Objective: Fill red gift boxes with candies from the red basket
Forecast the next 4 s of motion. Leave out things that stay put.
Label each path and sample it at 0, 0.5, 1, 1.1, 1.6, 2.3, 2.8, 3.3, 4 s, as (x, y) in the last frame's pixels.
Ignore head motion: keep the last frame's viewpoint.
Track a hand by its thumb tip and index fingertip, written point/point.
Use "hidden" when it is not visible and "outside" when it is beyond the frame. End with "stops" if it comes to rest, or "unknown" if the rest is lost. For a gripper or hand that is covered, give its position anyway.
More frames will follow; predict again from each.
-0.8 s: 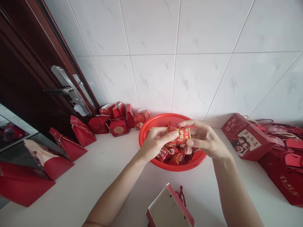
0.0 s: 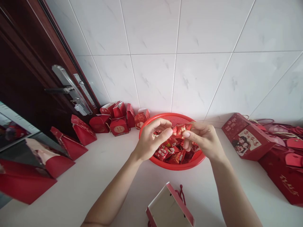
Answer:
red and gold snack packet: (180, 131) (177, 126) (177, 131) (176, 131) (173, 135) (175, 134) (179, 131) (183, 129) (182, 128)
left hand: (173, 129)/(172, 130) (179, 135)/(177, 135) (173, 127)/(162, 144) (174, 127)/(162, 144) (177, 130)/(163, 144) (176, 140)/(179, 133) (150, 137)/(153, 138) (156, 140)/(161, 135) (159, 143)/(156, 143)
right hand: (181, 132)/(184, 137) (180, 136)/(179, 137) (180, 133)/(187, 142) (180, 134)/(185, 142) (179, 132)/(182, 146) (179, 132)/(174, 131) (179, 140)/(178, 126) (178, 140)/(186, 129) (177, 136)/(178, 132)

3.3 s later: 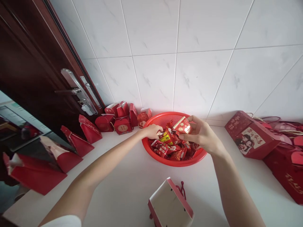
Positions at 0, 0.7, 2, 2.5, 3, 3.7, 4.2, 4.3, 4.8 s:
red and gold snack packet: (183, 126) (182, 126) (190, 127) (188, 128) (188, 129) (190, 126) (191, 127) (192, 127) (197, 124)
red and white candy packet: hidden hidden (173, 132) (174, 133) (175, 128) (177, 125) (179, 123) (180, 124) (185, 121)
left hand: (158, 139)/(163, 133) (161, 141)/(158, 141) (175, 125)/(164, 132) (176, 123)/(164, 132) (150, 139)/(153, 141) (161, 138)/(157, 142) (176, 132)/(172, 137) (176, 132)/(171, 137) (166, 160)/(159, 150)
right hand: (178, 137)/(186, 126) (177, 133)/(179, 129) (184, 125)/(179, 125) (182, 132)/(178, 129) (181, 136)/(183, 131) (182, 128)/(184, 126) (179, 127)/(182, 125) (181, 127)/(184, 124) (185, 124)/(189, 122)

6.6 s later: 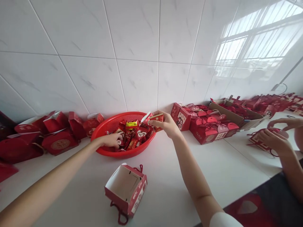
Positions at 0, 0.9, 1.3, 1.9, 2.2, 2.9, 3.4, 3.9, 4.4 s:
red and gold snack packet: (157, 119) (156, 122) (155, 124) (152, 125) (152, 124) (153, 124) (152, 125) (150, 126) (149, 126)
red and white candy packet: (146, 119) (147, 122) (145, 124) (143, 125) (144, 124) (144, 121) (142, 123) (139, 125) (138, 125)
left hand: (118, 148)/(120, 144) (124, 132)/(127, 126) (119, 133)/(121, 127) (125, 154)/(122, 155) (124, 152)/(122, 155) (125, 142)/(126, 140) (123, 138)/(127, 130) (116, 152)/(122, 150) (118, 156)/(121, 156)
right hand: (148, 122)/(152, 119) (148, 124)/(152, 121) (146, 125)/(150, 123) (143, 127)/(147, 125) (143, 126)/(148, 123) (145, 123)/(148, 122) (143, 125)/(146, 123) (141, 126)/(145, 124) (140, 126)/(143, 124)

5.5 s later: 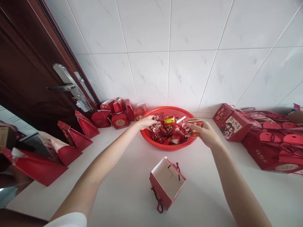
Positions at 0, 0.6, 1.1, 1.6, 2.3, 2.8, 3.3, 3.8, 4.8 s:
red and gold snack packet: (195, 126) (195, 126) (194, 125) (195, 126) (197, 125) (198, 125) (196, 126) (195, 126) (186, 121)
red and white candy packet: (182, 122) (181, 122) (181, 122) (182, 122) (183, 121) (185, 120) (183, 122) (182, 122) (176, 117)
left hand: (162, 125)/(161, 121) (152, 127)/(159, 120) (158, 145)/(158, 142) (158, 145)/(157, 142) (169, 128)/(170, 127) (170, 122)/(169, 125) (163, 131)/(168, 122) (167, 131)/(168, 122) (167, 126)/(169, 119)
right hand: (185, 123)/(186, 121) (185, 124)/(187, 122) (185, 124)/(186, 122) (185, 124)/(186, 122) (188, 122)/(188, 121) (189, 122)/(189, 120) (186, 123)/(187, 121) (185, 123)/(186, 122) (175, 121)/(177, 121)

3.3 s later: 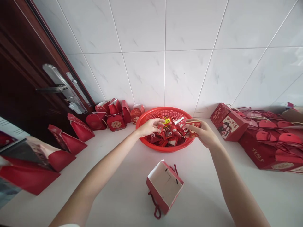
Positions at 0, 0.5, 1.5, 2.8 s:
red and gold snack packet: (193, 127) (192, 127) (183, 122) (183, 124)
red and white candy packet: (180, 123) (179, 124) (172, 119) (171, 122)
left hand: (160, 133)/(165, 123) (164, 133)/(165, 124) (164, 128)/(165, 120) (162, 120)/(164, 120)
right hand: (183, 124)/(184, 122) (182, 125)/(184, 123) (171, 123)/(174, 123) (171, 128)/(172, 128)

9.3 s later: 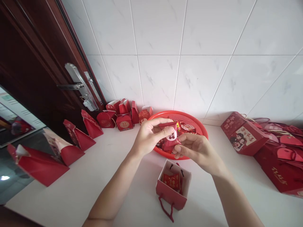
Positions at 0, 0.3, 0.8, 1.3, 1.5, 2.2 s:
dark red pouch with round white label: (170, 137) (174, 134) (176, 131) (175, 131) (175, 131) (155, 126)
left hand: (176, 128)/(174, 122) (171, 120)/(174, 120) (173, 124)/(177, 126) (178, 134)/(177, 129) (177, 136)/(176, 131) (157, 123)/(159, 120)
right hand: (173, 149)/(175, 148) (175, 142)/(174, 144) (177, 139)/(175, 141) (175, 140)/(175, 141) (175, 139)/(174, 135) (183, 132)/(182, 127)

